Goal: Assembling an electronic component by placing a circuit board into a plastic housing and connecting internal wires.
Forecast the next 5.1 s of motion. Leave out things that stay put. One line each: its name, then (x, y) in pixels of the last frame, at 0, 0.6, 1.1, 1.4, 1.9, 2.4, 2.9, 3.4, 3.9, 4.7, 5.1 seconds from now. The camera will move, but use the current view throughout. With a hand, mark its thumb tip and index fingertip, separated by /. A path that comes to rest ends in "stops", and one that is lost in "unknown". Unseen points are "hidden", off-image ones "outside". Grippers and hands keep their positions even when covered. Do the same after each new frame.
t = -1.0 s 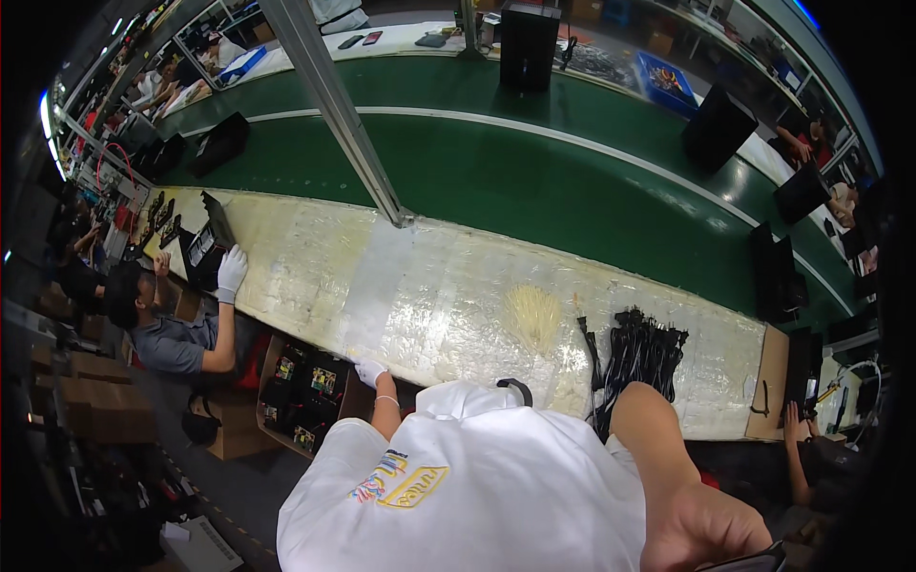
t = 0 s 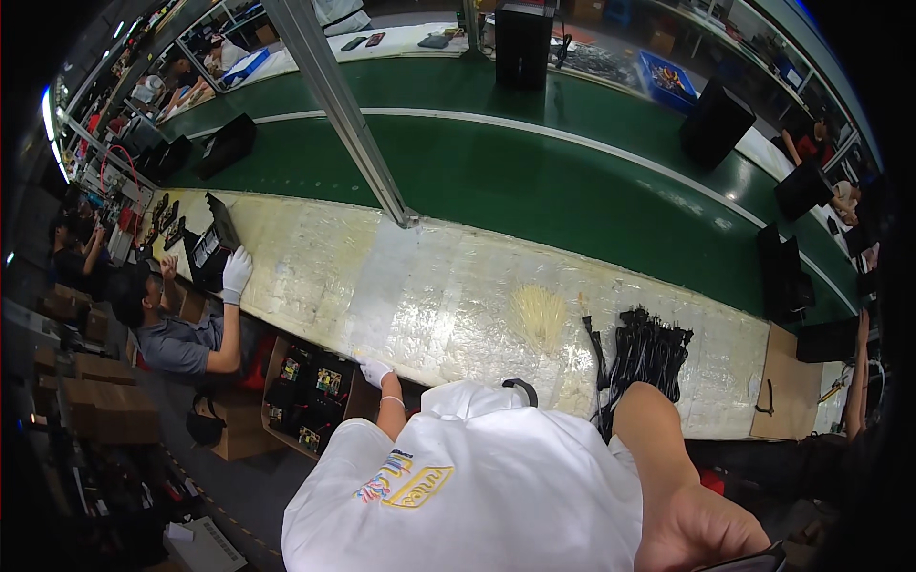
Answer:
left hand: (365, 358)/(359, 357) (366, 357)/(355, 354) (365, 356)/(357, 355) (363, 352)/(361, 357) (367, 355)/(357, 353) (363, 357)/(353, 354) (361, 356)/(352, 354) (354, 355)/(345, 357) (347, 359)/(339, 362) (339, 359)/(332, 365) (366, 334)/(357, 340)
right hand: outside outside outside outside (633, 239)/(651, 213) (632, 297)/(655, 261) (641, 323)/(679, 305) (642, 317)/(680, 315) (636, 331)/(678, 326) (640, 350)/(685, 342) (770, 551)/(768, 548)

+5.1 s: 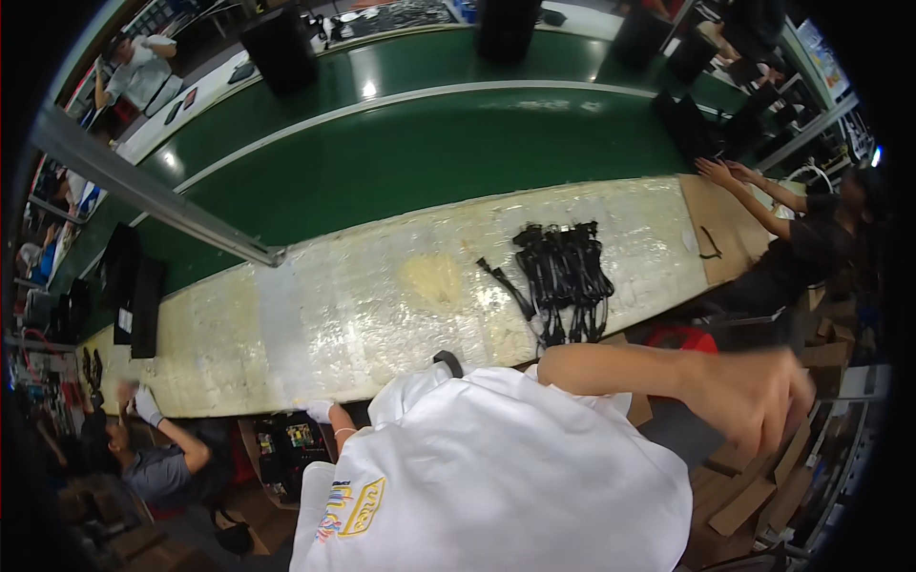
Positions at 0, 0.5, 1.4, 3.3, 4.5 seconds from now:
left hand: (301, 381)/(299, 390) (297, 394)/(298, 404) (319, 388)/(303, 402) outside (326, 382)/(308, 395)
right hand: (782, 423)/(778, 420) (760, 442)/(707, 470) (413, 533)/(369, 547) (230, 559)/(228, 556) outside/(525, 380)

